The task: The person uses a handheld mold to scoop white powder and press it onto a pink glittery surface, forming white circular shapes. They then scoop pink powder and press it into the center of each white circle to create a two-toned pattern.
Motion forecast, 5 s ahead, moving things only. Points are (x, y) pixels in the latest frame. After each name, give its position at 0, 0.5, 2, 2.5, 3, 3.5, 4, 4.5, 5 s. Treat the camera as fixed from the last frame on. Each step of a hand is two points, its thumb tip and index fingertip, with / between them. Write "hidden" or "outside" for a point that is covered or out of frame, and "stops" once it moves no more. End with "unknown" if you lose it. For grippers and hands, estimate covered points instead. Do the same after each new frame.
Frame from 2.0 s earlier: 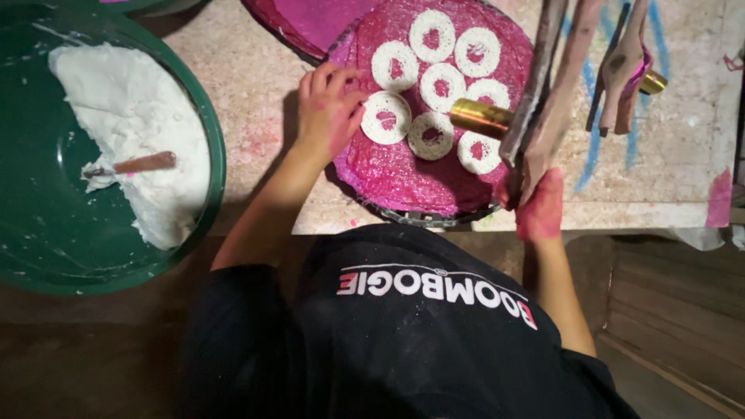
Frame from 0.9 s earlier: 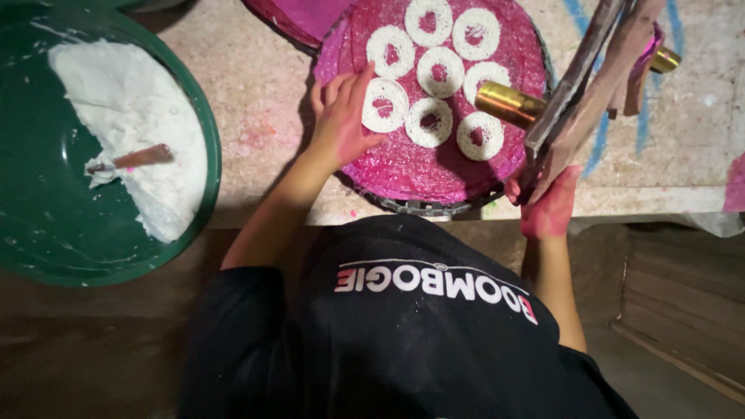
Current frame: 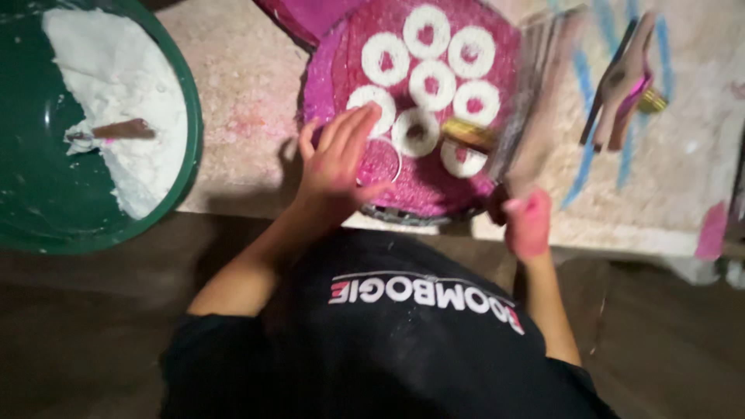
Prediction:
wooden press mold with brass nozzle for white dough: (526, 107) (248, 319) outside outside outside outside outside outside outside
thin white plastic ring: (376, 163) (345, 175) stops
wooden-handled spatula for white dough: (111, 133) (111, 133) (159, 123) (205, 177) (123, 93) (80, 107) (71, 46) (121, 42) (118, 39)
left hand: (388, 193)/(374, 115) (278, 315)/(309, 273) outside outside outside outside outside outside outside
right hand: (507, 199)/(501, 201) (298, 352)/(283, 266) outside outside/(0, 218) outside outside outside outside outside

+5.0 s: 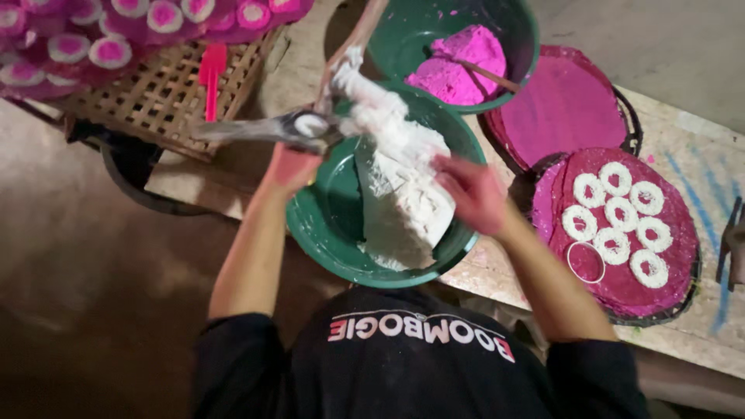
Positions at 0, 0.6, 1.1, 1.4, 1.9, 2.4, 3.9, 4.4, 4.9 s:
wooden press mold with brass nozzle for white dough: (310, 123) (296, 145) (277, 144) (512, 240) outside outside (716, 250) outside outside
thin white plastic ring: (585, 262) (585, 262) (585, 262) (585, 262) (585, 262) (585, 262) (585, 262) (595, 276) (571, 245)
wooden-handled spatula for white dough: (407, 142) (396, 112) (366, 221) (351, 245) stops
left hand: (329, 152)/(314, 121) (316, 180)/(325, 153) (307, 173)/(311, 154) (443, 252)/(466, 246) (635, 278)/(645, 252) (734, 253)/outside unknown
right hand: (434, 181)/(430, 161) (429, 144)/(425, 119) (390, 231)/(379, 204) (607, 194)/(569, 113) outside outside (718, 273)/(700, 295) outside outside

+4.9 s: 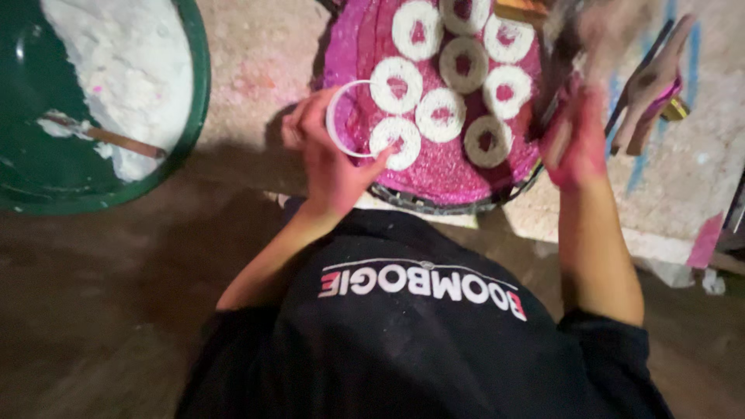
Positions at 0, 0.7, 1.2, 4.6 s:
wooden press mold with brass nozzle for white dough: (576, 35) outside outside outside
wooden press mold with brass nozzle for pink dough: (652, 87) (652, 87) (613, 78) outside
thin white plastic ring: (360, 119) (238, 144) (224, 119) hidden
left hand: (393, 149)/(335, 94) (262, 160)/(203, 123) (265, 126)/(202, 83) outside
right hand: (603, 86)/(559, 69) outside (567, 120)/(613, 114) (438, 1)/(438, 39)

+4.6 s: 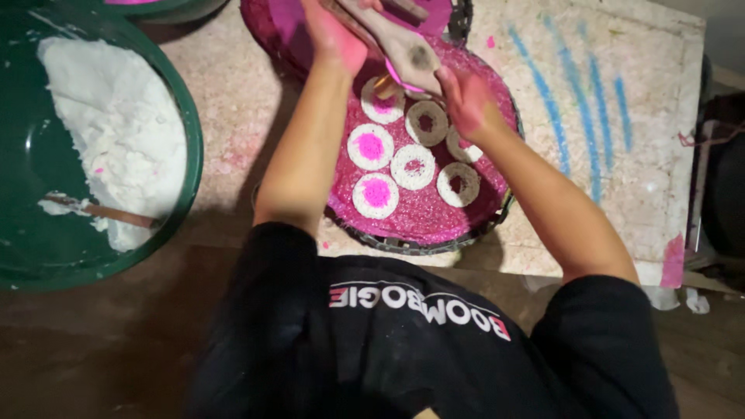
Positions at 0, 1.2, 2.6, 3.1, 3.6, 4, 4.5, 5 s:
wooden press mold with brass nozzle for pink dough: (402, 56) outside outside outside outside outside outside outside
wooden-handled spatula for pink dough: outside outside outside outside outside outside outside (33, 27)
left hand: outside (16, 417)/(72, 361) outside outside outside outside outside outside
right hand: (444, 64)/(445, 93) outside outside outside outside outside outside (22, 62)/outside

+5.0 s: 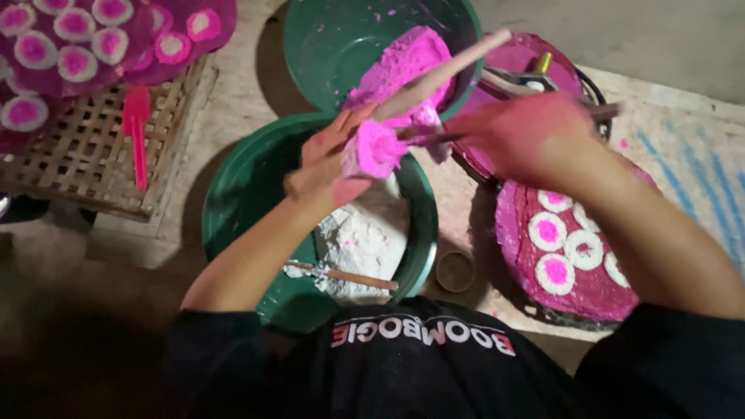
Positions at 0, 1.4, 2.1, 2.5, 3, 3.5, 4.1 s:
wooden press mold with brass nozzle for pink dough: (375, 140) (317, 133) (288, 163) (266, 162) (285, 150) (332, 108) (317, 92)
wooden-handled spatula for pink dough: (448, 134) (392, 173) (399, 99) (409, 115) (416, 107) (377, 118) (378, 125)
left hand: (369, 140)/(377, 111) (318, 124)/(308, 84) (284, 206)/(291, 181) (280, 216)/(295, 185) (297, 195)/(314, 182) (359, 141)/(359, 138) (338, 131)/(335, 119)
right hand: (464, 151)/(443, 130) (416, 179)/(408, 168) (468, 113)/(430, 86) (468, 115)/(426, 100) (465, 135)/(447, 101) (392, 148)/(388, 118) (400, 145)/(393, 123)

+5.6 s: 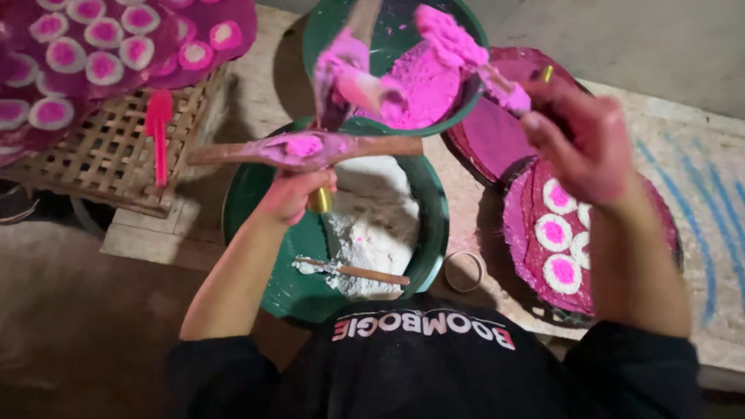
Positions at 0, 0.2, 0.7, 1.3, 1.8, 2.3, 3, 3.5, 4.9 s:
wooden press mold with brass nozzle for pink dough: (314, 140) (323, 136) (320, 130) (302, 110) (297, 111) (325, 123) (355, 139) (307, 145) (231, 89)
wooden-handled spatula for pink dough: (491, 76) (444, 135) (406, 147) (383, 153) (378, 152) (429, 133) (411, 158) (412, 152) (410, 106)
left hand: (332, 170)/(338, 155) (343, 179)/(350, 160) (346, 167)/(347, 159) (312, 108)/(273, 59) (326, 114)/(277, 59) (340, 162)/(349, 141) (340, 141)/(332, 90) (325, 151)/(327, 129) (268, 109)/(264, 101)
right hand: (518, 117)/(505, 97) (461, 155)/(455, 142) (431, 170)/(425, 152) (396, 178)/(384, 153) (406, 182)/(392, 160) (445, 161)/(441, 139) (428, 166)/(416, 156) (436, 167)/(427, 151) (428, 127)/(418, 91)

